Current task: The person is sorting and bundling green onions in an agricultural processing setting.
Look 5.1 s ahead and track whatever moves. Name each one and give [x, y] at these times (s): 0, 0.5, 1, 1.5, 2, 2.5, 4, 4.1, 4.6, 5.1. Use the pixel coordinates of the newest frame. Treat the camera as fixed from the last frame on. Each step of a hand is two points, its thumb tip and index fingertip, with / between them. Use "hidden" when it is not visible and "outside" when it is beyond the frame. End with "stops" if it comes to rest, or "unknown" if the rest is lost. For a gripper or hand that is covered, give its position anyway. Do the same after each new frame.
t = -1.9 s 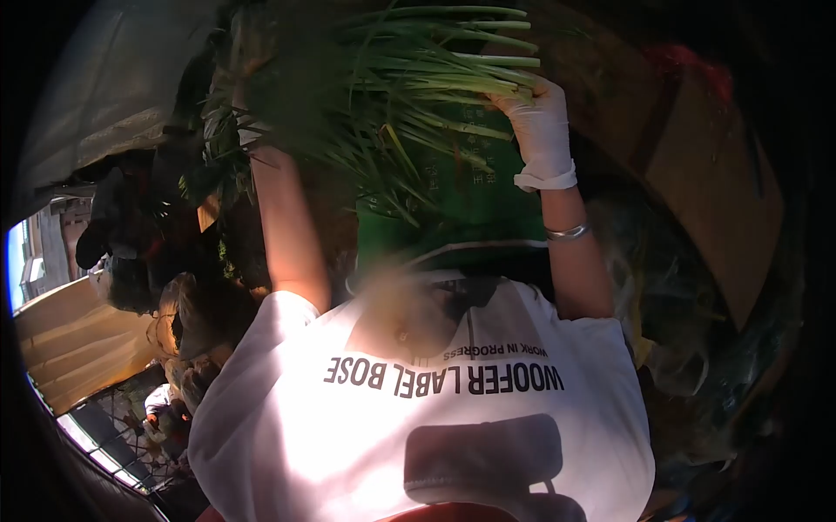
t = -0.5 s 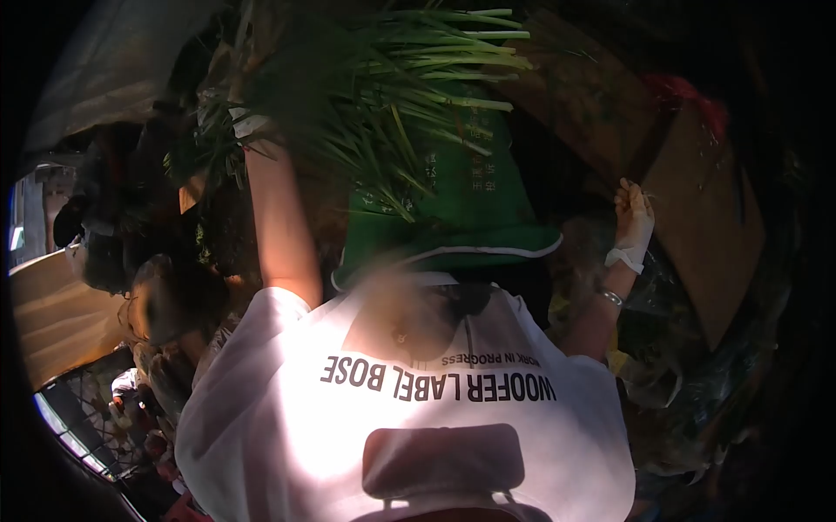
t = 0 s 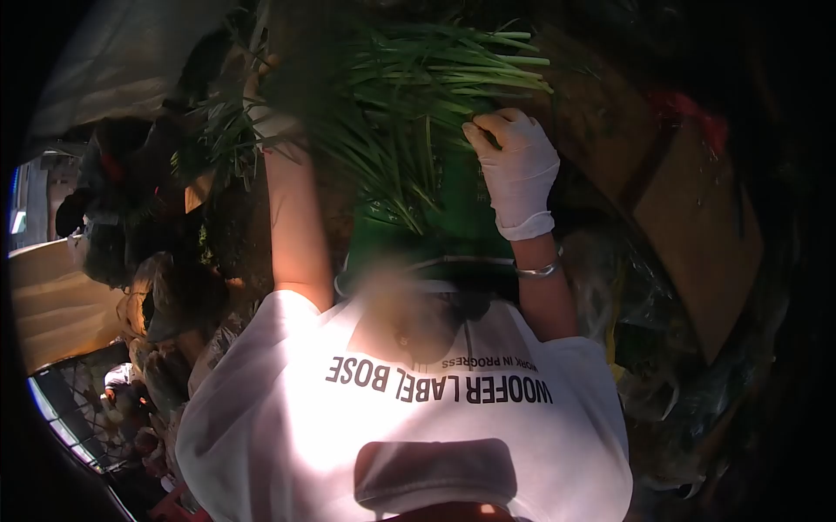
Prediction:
bunch of green onions: [372, 98] [382, 92] [371, 90] [362, 88] [363, 92] [364, 86] [363, 91] [360, 93] [380, 98] [390, 84]
left hand: [255, 74]/[264, 62] [266, 75]/[273, 61] [251, 70]/[266, 53] [244, 73]/[259, 55] [248, 75]/[262, 56] [250, 80]/[263, 60] [250, 80]/[259, 69] [248, 75]/[258, 63] [244, 45]/[260, 27] [256, 10]/[267, 9]
right hand: [472, 126]/[482, 125] [496, 200]/[502, 180] [457, 178]/[470, 165] [533, 134]/[516, 134] [437, 185]/[444, 159] [471, 97]/[471, 86] [502, 102]/[501, 94] [518, 119]/[522, 110] [528, 154]/[526, 144] [366, 229]/[357, 203]

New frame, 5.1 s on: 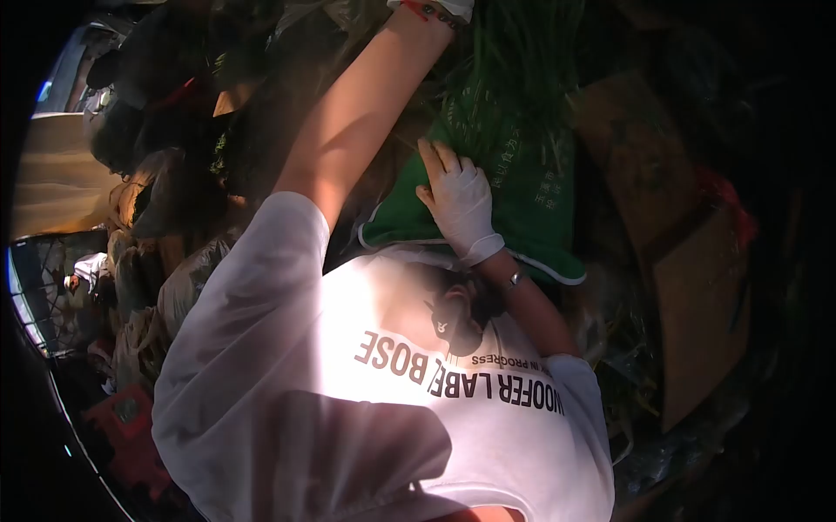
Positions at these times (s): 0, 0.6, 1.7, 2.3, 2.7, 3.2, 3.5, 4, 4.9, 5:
bunch of green onions: [509, 52] [513, 20] outside [506, 91] [485, 110] [492, 113] [488, 119] [474, 115] stops
right hand: [424, 177]/[426, 148] [592, 275]/[598, 258] outside [623, 80]/[605, 71] [613, 178]/[616, 160] [560, 202]/[573, 189] [523, 218]/[536, 209] [519, 212]/[528, 202] [531, 209]/[539, 191] [535, 209]/[544, 191]

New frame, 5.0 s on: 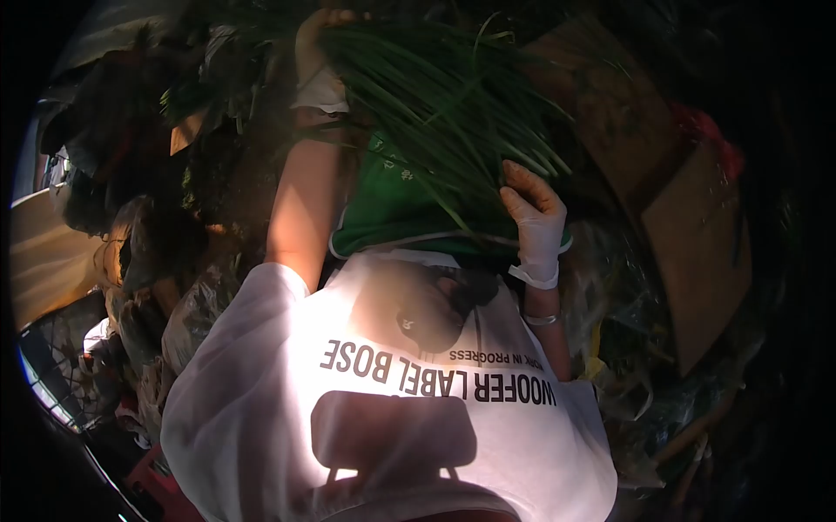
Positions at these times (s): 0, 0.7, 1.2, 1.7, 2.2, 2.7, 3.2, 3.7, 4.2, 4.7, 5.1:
bunch of green onions: [421, 98] [421, 107] [422, 104] [426, 102] [427, 98] [424, 114] [410, 100] [402, 96] [390, 97] [390, 95] [377, 88]
left hand: [319, 23]/[325, 15] [313, 24]/[319, 33] [300, 30]/[307, 43] [311, 22]/[317, 29] [313, 15]/[321, 20] [294, 24]/[299, 36] [295, 26]/[302, 32] [304, 27]/[306, 22] [305, 26]/[315, 1] stops
right hand: [504, 190]/[511, 167] [610, 226]/[618, 216] [571, 128]/[587, 118] [566, 117]/[560, 111] [629, 40]/[612, 33] [549, 131]/[563, 156] [509, 122]/[518, 132] [559, 114]/[558, 82] [490, 63]/[483, 50] [598, 72]/[587, 61] [596, 183]/[598, 156]

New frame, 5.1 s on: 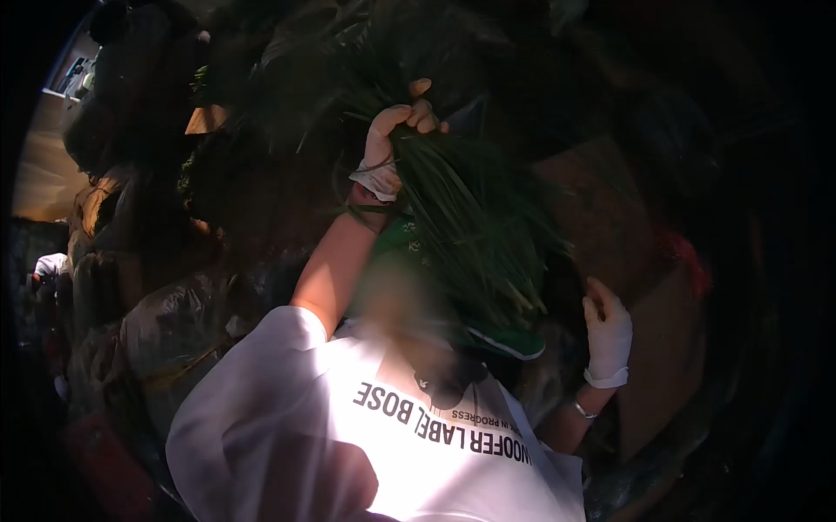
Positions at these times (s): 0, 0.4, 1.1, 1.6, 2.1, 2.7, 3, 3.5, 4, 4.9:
bunch of green onions: [451, 196] [442, 182] [440, 181] [435, 180] [439, 182] [439, 183] [439, 190] [371, 176] [390, 159] [384, 167]
left hand: [409, 110]/[427, 84] [408, 106]/[426, 84] [411, 108]/[428, 86] [411, 109]/[427, 89] [412, 109]/[428, 93] [424, 119]/[439, 124] [420, 119]/[440, 99] [363, 141]/[412, 123] [394, 118]/[423, 94] [358, 118]/[408, 85]
right hand: [583, 308]/[590, 287] [461, 130]/[458, 123] [457, 145]/[464, 120] [446, 137]/[448, 122] [452, 93]/[450, 95] [433, 95]/[430, 97] [574, 115]/[560, 113] [532, 153]/[503, 121] [329, 56]/[331, 48] unknown

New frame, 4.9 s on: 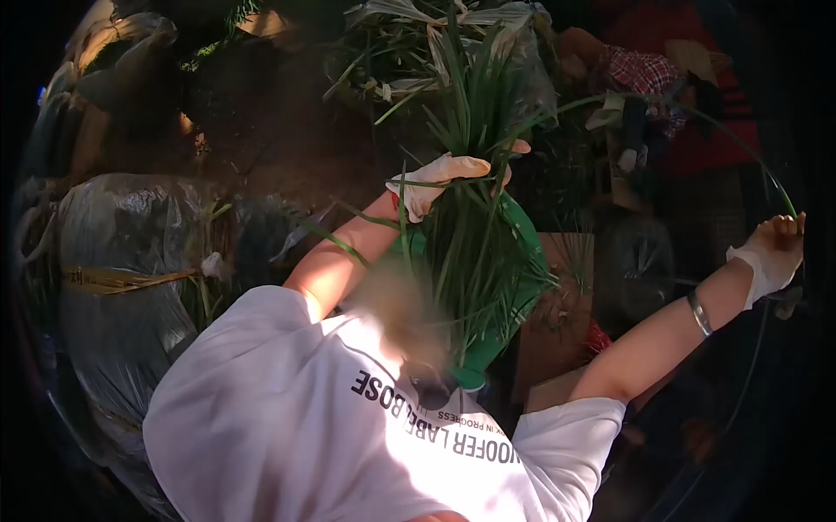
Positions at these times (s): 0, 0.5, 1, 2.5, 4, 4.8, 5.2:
bunch of green onions: [473, 209] [475, 245] [461, 259] [464, 227] [466, 238] [466, 238] [453, 244]
single green onion stalk: [712, 121] [559, 176] hidden hidden hidden hidden hidden
left hand: [490, 164]/[523, 155] [475, 159]/[504, 158] [446, 161]/[464, 148] [420, 145]/[427, 143] [427, 140]/[434, 143] [421, 139]/[426, 145] [412, 131]/[431, 130]
right hand: [798, 233]/[796, 217] [606, 202]/[599, 192] [549, 293]/[552, 280] [505, 312]/[512, 301] [491, 389]/[499, 383] [551, 295]/[550, 287] [568, 321]/[568, 316]

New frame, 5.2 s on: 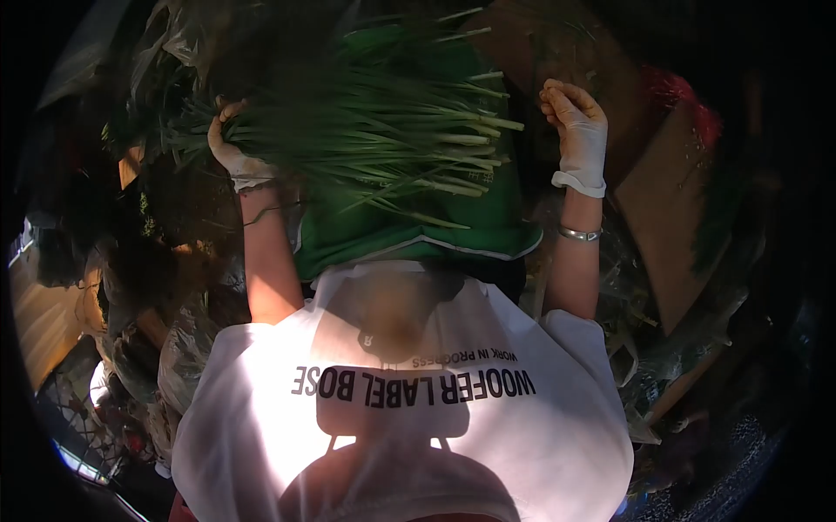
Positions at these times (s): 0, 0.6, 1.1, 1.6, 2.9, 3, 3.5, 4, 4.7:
bunch of green onions: [359, 130] [356, 123] [345, 112] [353, 116] [362, 36] [353, 29] [359, 35] [403, 57] [363, 73]
left hand: [215, 121]/[220, 105] [229, 112]/[236, 101] [227, 115]/[235, 103] [224, 116]/[233, 103] outside outside [352, 171]/[359, 152] [451, 195]/[419, 142] [444, 153]/[465, 132]
right hand: [551, 91]/[548, 84] [520, 158]/[517, 148] [537, 223]/[535, 210] [495, 186]/[508, 159] [419, 138]/[427, 52] [427, 124]/[442, 49] [426, 123]/[431, 84] [437, 172]/[438, 134] [422, 188]/[445, 121]

